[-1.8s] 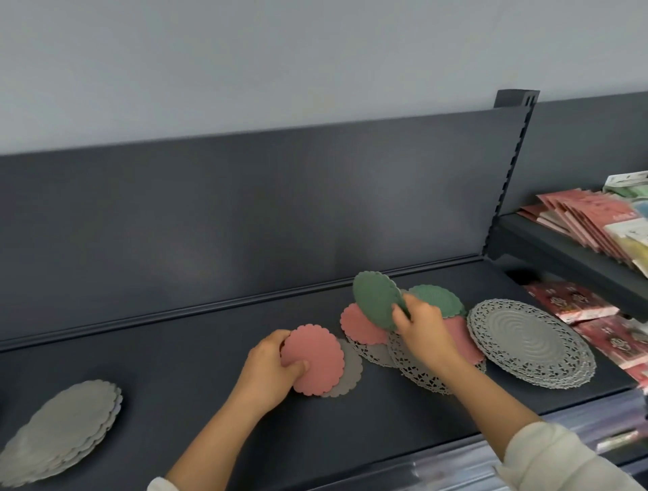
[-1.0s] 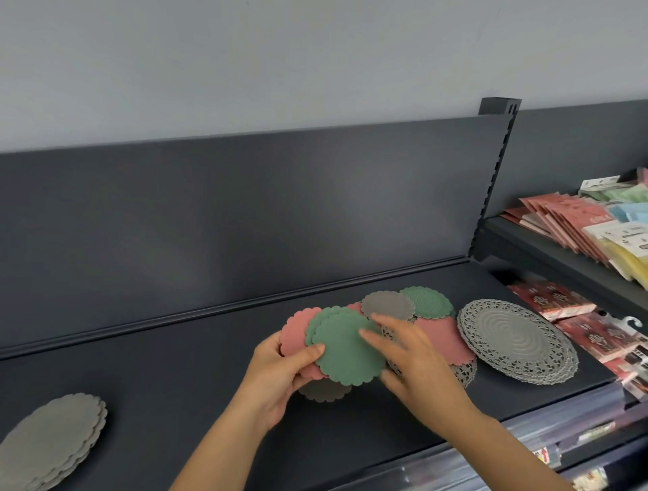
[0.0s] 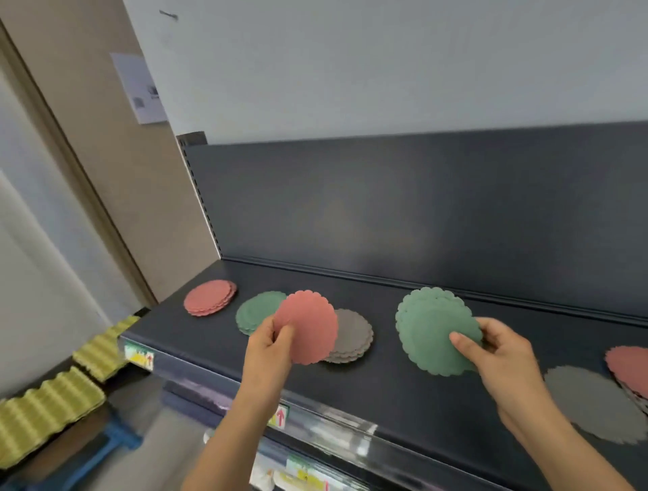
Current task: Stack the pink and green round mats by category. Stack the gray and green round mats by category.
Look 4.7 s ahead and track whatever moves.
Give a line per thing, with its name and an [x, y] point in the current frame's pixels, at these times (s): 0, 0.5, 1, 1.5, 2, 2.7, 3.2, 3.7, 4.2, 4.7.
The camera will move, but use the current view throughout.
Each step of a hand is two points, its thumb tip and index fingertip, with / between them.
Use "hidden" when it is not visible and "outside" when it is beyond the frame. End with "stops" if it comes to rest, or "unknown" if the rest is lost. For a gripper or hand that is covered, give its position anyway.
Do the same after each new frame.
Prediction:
pink scalloped round mat: [306, 327] [208, 294] [180, 279] [214, 296] [207, 294] stops
pair of green scalloped mats: [437, 332] [284, 298] [261, 303] stops
gray scalloped round mat: outside outside outside outside outside outside outside outside outside [617, 354]
left hand: [290, 326]/[301, 322] [199, 280]/[201, 285] [172, 273]/[172, 267] [201, 285]/[204, 275] [244, 297]/[248, 281] [480, 388]/[480, 351] outside outside outside [617, 342]/[602, 328]
right hand: [449, 335]/[454, 324] [294, 297]/[295, 295] [268, 292]/[283, 287] [271, 299]/[290, 293] [324, 314]/[336, 303] outside outside outside outside outside

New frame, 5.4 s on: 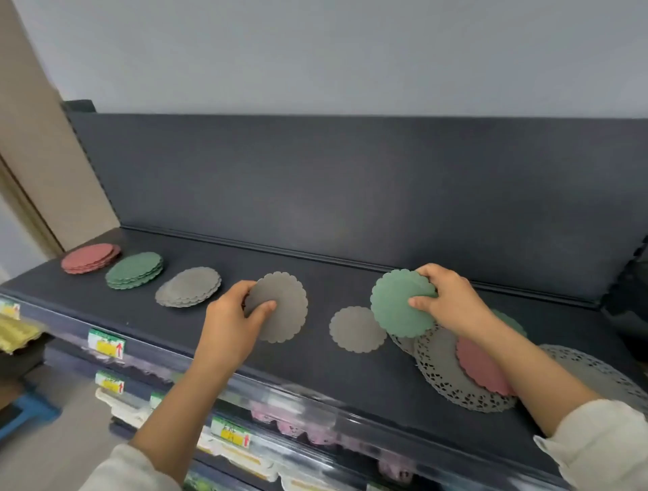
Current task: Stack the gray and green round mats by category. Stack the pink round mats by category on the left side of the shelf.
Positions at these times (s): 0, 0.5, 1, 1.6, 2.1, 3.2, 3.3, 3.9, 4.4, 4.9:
gray scalloped round mat: [276, 307] [77, 303] [72, 288] [183, 278] [189, 284] stops
green scalloped round mat: [404, 303] [219, 285] [177, 268] [223, 234] [183, 239] [124, 264] stops
left hand: [270, 298]/[262, 284] [70, 297]/[66, 286] [66, 281]/[67, 271] [183, 265]/[187, 251] [170, 235]/[174, 223] [135, 250]/[138, 239] [149, 251]/[152, 241] [284, 303]/[290, 290] [372, 325]/[375, 309] [407, 316]/[405, 280]
right hand: [406, 300]/[407, 278] [231, 283]/[236, 265] [191, 268]/[199, 252] [234, 235]/[241, 221] [195, 241]/[196, 226] [252, 277]/[269, 262] [277, 292]/[299, 273] [413, 376]/[457, 348] [496, 374]/[474, 342] [475, 372]/[481, 324]

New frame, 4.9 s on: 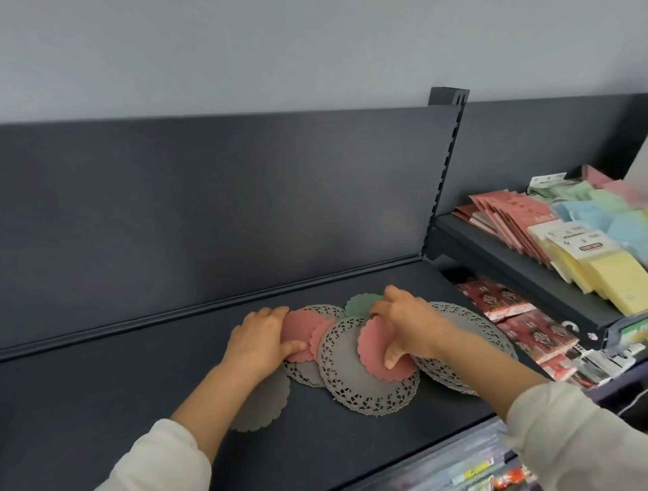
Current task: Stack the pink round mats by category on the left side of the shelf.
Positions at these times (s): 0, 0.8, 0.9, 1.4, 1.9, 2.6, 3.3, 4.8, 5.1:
pink scalloped round mat: [386, 348] [386, 342] [387, 341] [372, 311] [283, 357] outside outside outside outside
pink scalloped round mat: [303, 334] [305, 318] [298, 313] [244, 304] [47, 443] hidden hidden outside outside
pink scalloped round mat: [322, 338] [327, 327] [322, 326] [272, 321] [116, 441] outside outside outside outside
left hand: [307, 341]/[287, 300] [323, 323]/[310, 296] [313, 315]/[303, 290] [242, 308]/[240, 278] [51, 445]/[29, 404] unknown
right hand: [386, 364]/[370, 314] [378, 347]/[376, 316] [380, 335]/[376, 312] [369, 294]/[366, 289] [283, 329]/[282, 324] outside outside outside outside

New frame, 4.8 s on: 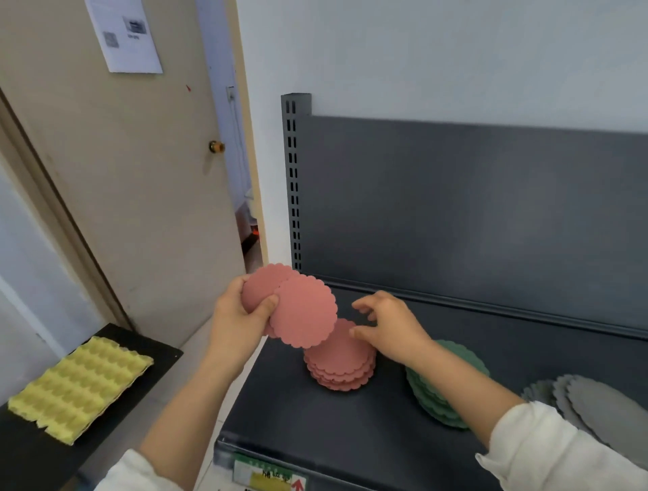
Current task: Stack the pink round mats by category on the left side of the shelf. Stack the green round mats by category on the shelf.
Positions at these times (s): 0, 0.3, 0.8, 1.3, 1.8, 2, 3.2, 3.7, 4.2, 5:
pink scalloped round mat: [268, 292] [293, 287] [332, 318] [340, 342] hidden hidden hidden hidden hidden hidden
pink scalloped round mat: [303, 311] [326, 310] [376, 295] [385, 297] [342, 336] [347, 344] stops
left hand: [273, 291]/[263, 275] [299, 286]/[290, 271] [325, 297]/[323, 285] [337, 325]/[326, 306] [294, 313]/[299, 309] [295, 304]/[298, 295] outside outside outside outside
right hand: [349, 327]/[352, 301] [350, 300]/[350, 286] [402, 285]/[401, 284] [411, 289]/[410, 288] [363, 319]/[360, 317] [362, 325]/[365, 319] outside outside outside outside

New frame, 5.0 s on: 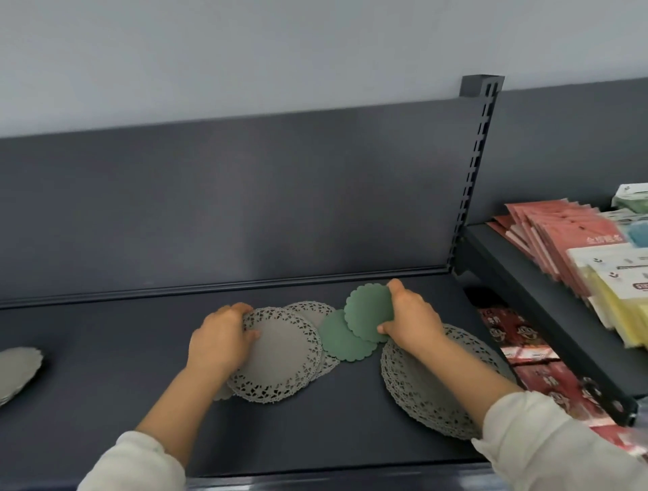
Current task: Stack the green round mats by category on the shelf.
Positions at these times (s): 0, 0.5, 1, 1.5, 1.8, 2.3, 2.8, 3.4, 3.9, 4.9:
green scalloped round mat: [372, 312] [379, 307] [399, 281] [362, 274] [296, 294] [136, 344] outside outside outside hidden
green scalloped round mat: [344, 336] [349, 334] [342, 309] [240, 291] [165, 338] outside outside outside outside outside
left hand: [256, 326]/[249, 302] [349, 341]/[327, 307] [336, 309]/[327, 271] [229, 291]/[224, 275] [152, 342]/[141, 326] outside outside outside outside outside
right hand: [379, 326]/[389, 296] [393, 315]/[401, 299] [410, 290]/[417, 278] [374, 278]/[376, 267] [309, 298]/[309, 285] [152, 347]/[156, 329] outside outside outside outside

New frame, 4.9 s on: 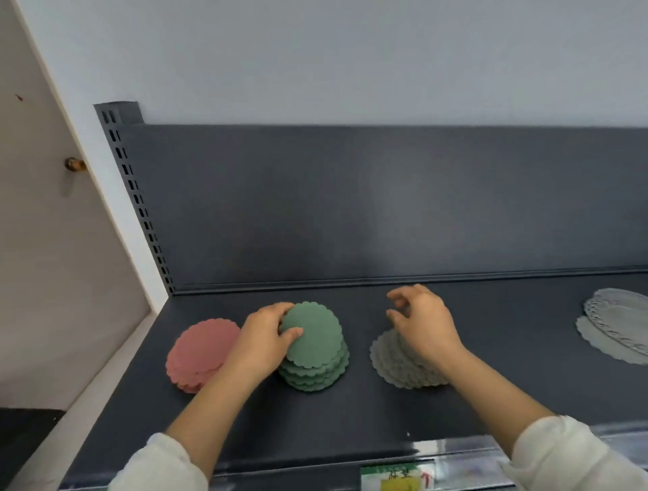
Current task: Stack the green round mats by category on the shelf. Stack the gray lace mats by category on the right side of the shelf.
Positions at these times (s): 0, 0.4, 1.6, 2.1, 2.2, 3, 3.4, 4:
gray lace-edged round mat: [623, 324] [623, 324] [623, 324] [632, 332] [631, 319] [540, 300] stops
left hand: [300, 327]/[296, 307] [318, 324]/[295, 303] [647, 327]/[620, 302] [633, 316]/[612, 287] [625, 299]/[611, 290] [610, 322]/[571, 298] [618, 345]/[580, 312] [627, 341]/[580, 307]
right hand: [390, 307]/[389, 291] [477, 323]/[476, 308] outside outside outside outside/[634, 299] outside/[635, 307] outside

